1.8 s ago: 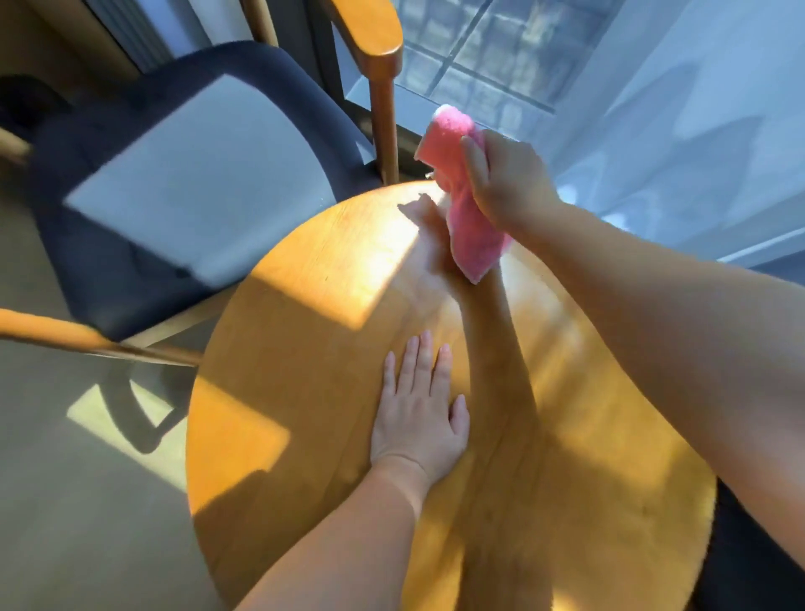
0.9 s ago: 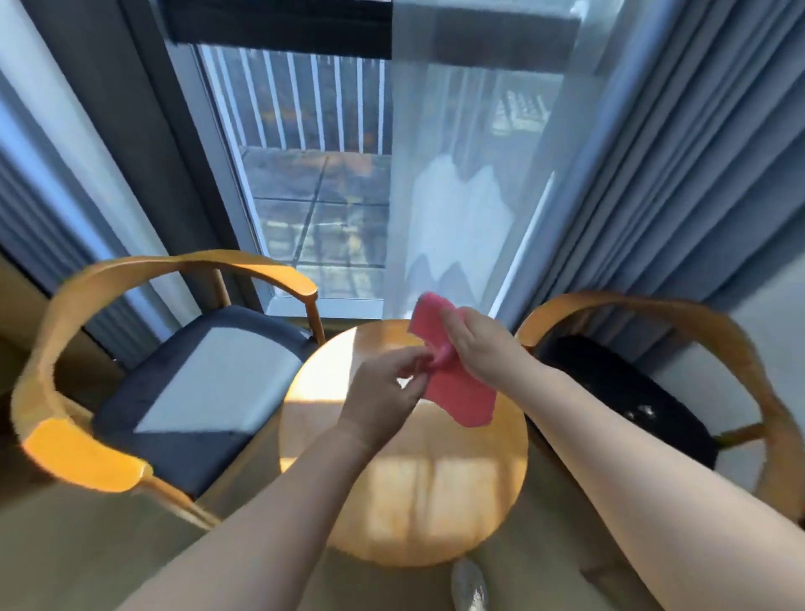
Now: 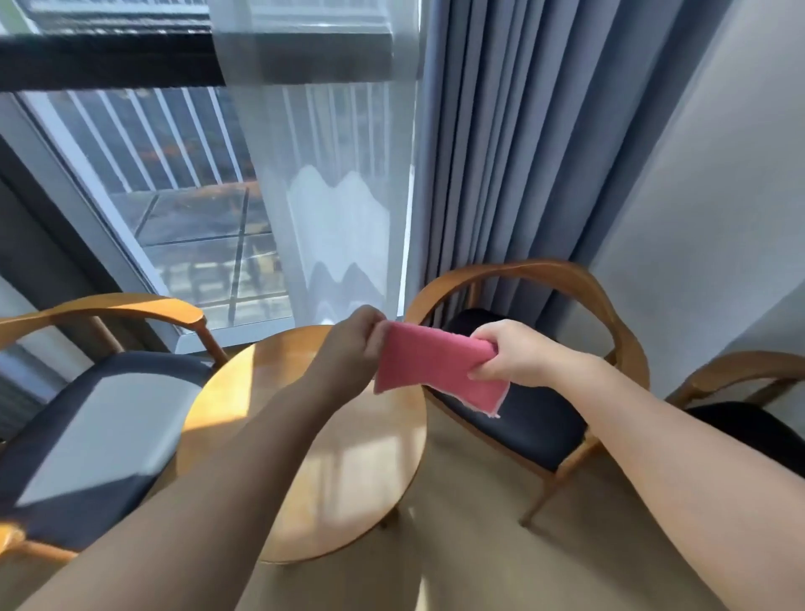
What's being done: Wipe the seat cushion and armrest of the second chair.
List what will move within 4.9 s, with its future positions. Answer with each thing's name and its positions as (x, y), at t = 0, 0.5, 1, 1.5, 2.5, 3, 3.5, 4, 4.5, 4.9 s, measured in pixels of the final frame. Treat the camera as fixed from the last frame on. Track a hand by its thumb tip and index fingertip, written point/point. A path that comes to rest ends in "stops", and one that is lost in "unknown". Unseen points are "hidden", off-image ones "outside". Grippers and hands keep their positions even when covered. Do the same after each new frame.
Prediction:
pink cleaning cloth: (440, 363) (531, 328) (488, 289) (475, 283) (456, 347) (453, 351) (430, 355) (443, 371) (445, 361) (442, 337)
left hand: (385, 318)/(387, 329) (491, 296)/(499, 304) (490, 261)/(494, 266) (462, 271)/(470, 269) (433, 307)/(436, 306) (433, 297)/(433, 292) stops
right hand: (468, 376)/(465, 361) (555, 336)/(553, 328) (487, 288)/(481, 280) (484, 275)/(476, 273) (469, 338)/(467, 340) (438, 354)/(446, 337) (412, 352)/(414, 344) (430, 382)/(433, 358) (431, 362)/(432, 350) (432, 329)/(434, 334)

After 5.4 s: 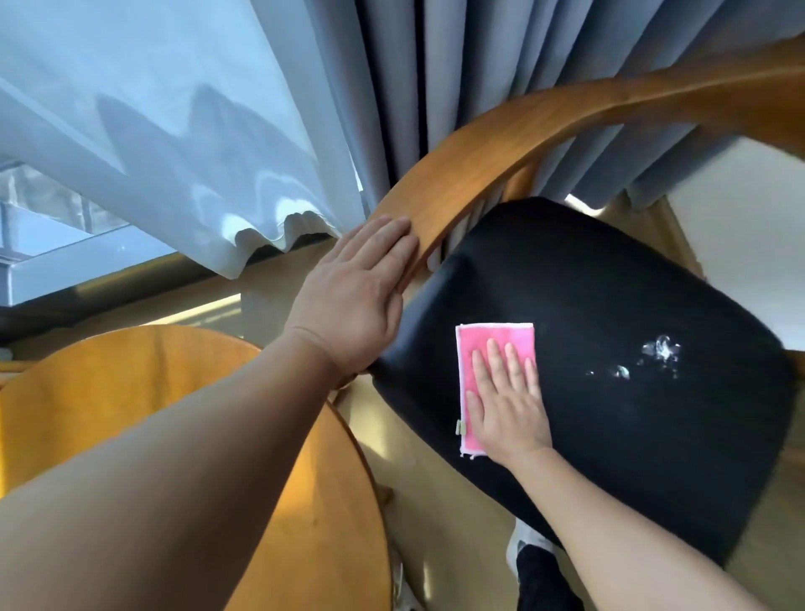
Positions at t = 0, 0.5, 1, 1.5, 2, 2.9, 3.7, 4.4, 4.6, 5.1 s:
pink cleaning cloth: (497, 385) (494, 384) (479, 270) (524, 297) (556, 372) (577, 263) (549, 399) (546, 475) (546, 471) (619, 328)
left hand: (400, 279)/(411, 229) (464, 206)/(475, 163) (473, 203)/(474, 165) (464, 211)/(484, 166) (468, 210)/(485, 166) (466, 209)/(486, 165) (457, 220)/(493, 154) (492, 382)/(527, 344) (502, 395)/(521, 361) (495, 391)/(523, 356)
right hand: (472, 387)/(482, 349) (468, 397)/(481, 354) (454, 270)/(459, 236) (500, 290)/(513, 258) (529, 368)/(546, 334) (554, 252)/(575, 222) (518, 394)/(549, 365) (517, 473)/(542, 435) (516, 461)/(544, 425) (599, 312)/(621, 278)

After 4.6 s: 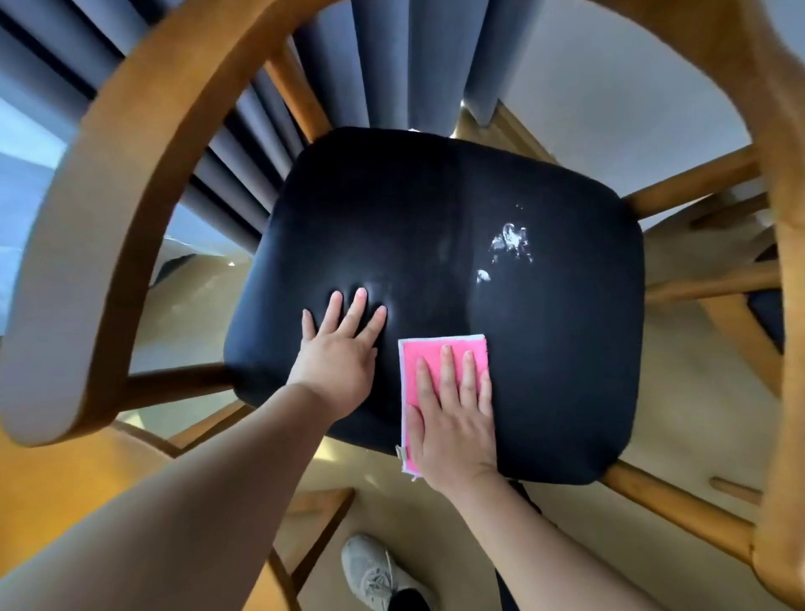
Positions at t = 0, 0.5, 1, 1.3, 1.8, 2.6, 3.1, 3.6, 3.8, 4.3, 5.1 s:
pink cleaning cloth: (445, 402) (466, 230) (483, 193) (504, 302) (502, 397) (524, 209) (537, 207) (554, 401) (554, 403) (574, 234) (603, 291)
left hand: (372, 343)/(381, 300) (364, 342)/(382, 295) (362, 343)/(383, 296) (362, 343)/(381, 297) (377, 359)/(403, 301) (388, 376)/(413, 312) (387, 377)/(413, 314) (390, 372)/(414, 312) (419, 378)/(449, 315) (419, 385)/(451, 322) (418, 382)/(451, 323)
right hand: (412, 405)/(430, 357) (440, 220)/(451, 178) (457, 183)/(472, 149) (479, 296)/(500, 255) (476, 390)/(497, 350) (504, 187)/(518, 156) (518, 194)/(534, 164) (530, 387)/(557, 355) (530, 387)/(556, 355) (559, 209)/(584, 184) (591, 279)/(626, 255)

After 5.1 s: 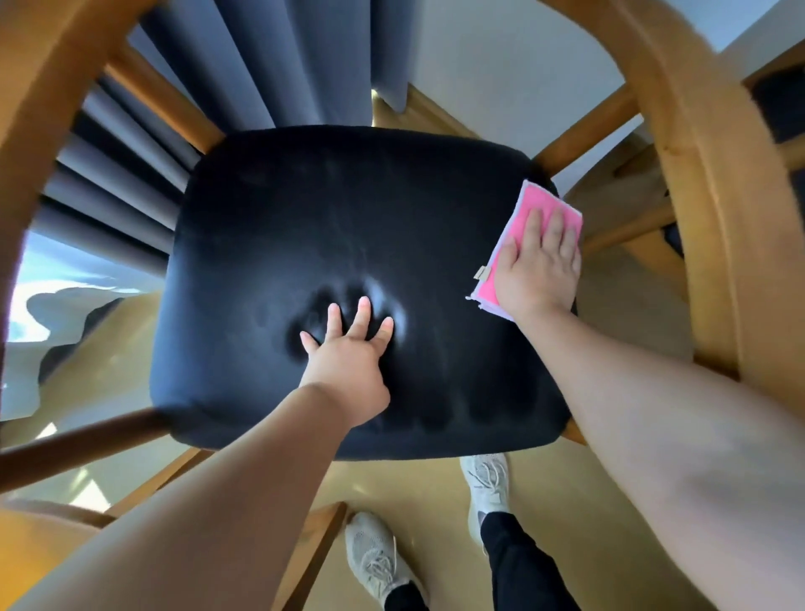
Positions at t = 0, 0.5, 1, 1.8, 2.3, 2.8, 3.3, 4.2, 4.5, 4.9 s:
pink cleaning cloth: (528, 252) (537, 375) (408, 399) (228, 381) (407, 339) (399, 437) hidden hidden hidden outside
left hand: (362, 381)/(386, 313) (351, 388)/(383, 313) (137, 538)/(190, 460) (51, 571)/(106, 478) (78, 537)/(122, 443) outside unknown
right hand: (514, 242)/(542, 213) (520, 365)/(548, 335) (373, 402)/(390, 356) (190, 392)/(181, 340) (377, 334)/(385, 288) (369, 367)/(387, 385) unknown

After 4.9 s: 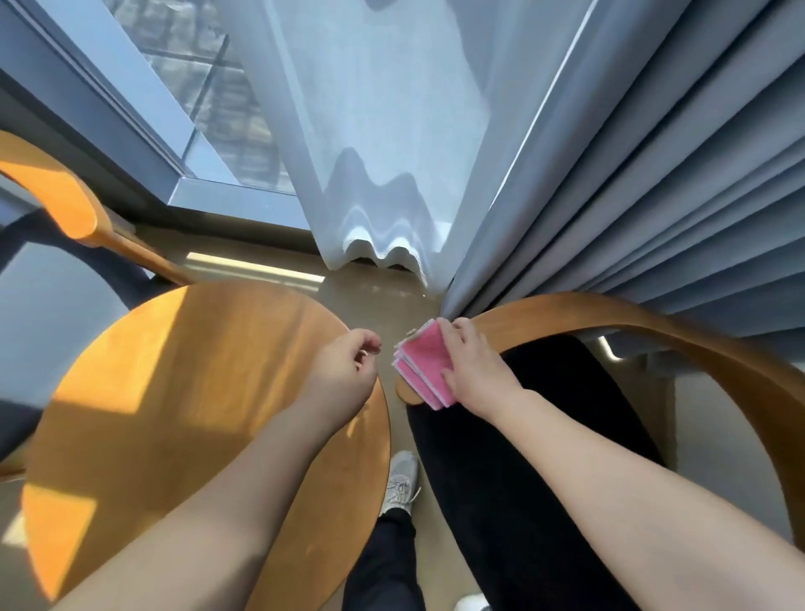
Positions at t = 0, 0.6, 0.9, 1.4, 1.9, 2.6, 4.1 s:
pink cleaning cloth: (425, 364) (425, 371) (443, 353) (515, 317) (546, 308) (631, 314) outside
left hand: (369, 353)/(383, 346) (384, 358)/(395, 349) (421, 364)/(426, 356) (499, 354)/(493, 319) (516, 341)/(514, 312) (514, 341)/(516, 319) (589, 352)/(615, 304)
right hand: (447, 364)/(435, 323) (414, 365)/(420, 349) (437, 345)/(441, 329) (509, 312)/(513, 290) (545, 305)/(548, 286) (620, 331)/(630, 286) (782, 416)/outside

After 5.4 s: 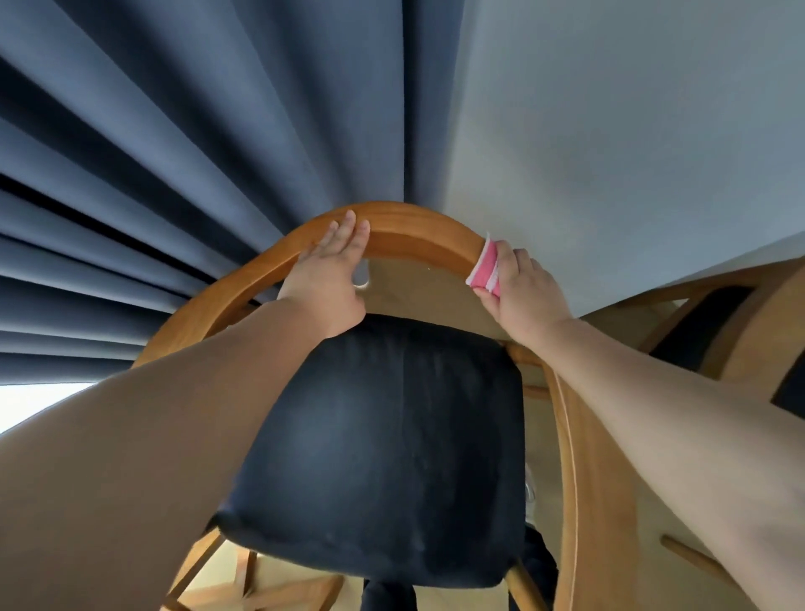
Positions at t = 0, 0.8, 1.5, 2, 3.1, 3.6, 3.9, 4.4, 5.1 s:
pink cleaning cloth: (487, 268) (526, 313) (575, 379) (569, 373) (595, 516) (585, 602) outside outside (333, 437)
left hand: (352, 288)/(361, 213) (425, 310)/(457, 234) (426, 310)/(462, 235) (388, 534)/(406, 470) (373, 573)/(396, 512) (374, 575)/(390, 518) outside/(377, 553) (181, 604)/(200, 529) (169, 449)/(149, 398)
right hand: (473, 287)/(496, 240) (519, 331)/(541, 287) (551, 400)/(605, 353) (555, 386)/(599, 343) (570, 524)/(630, 495) (558, 609)/(621, 582) outside outside/(468, 595) (352, 447)/(326, 420)

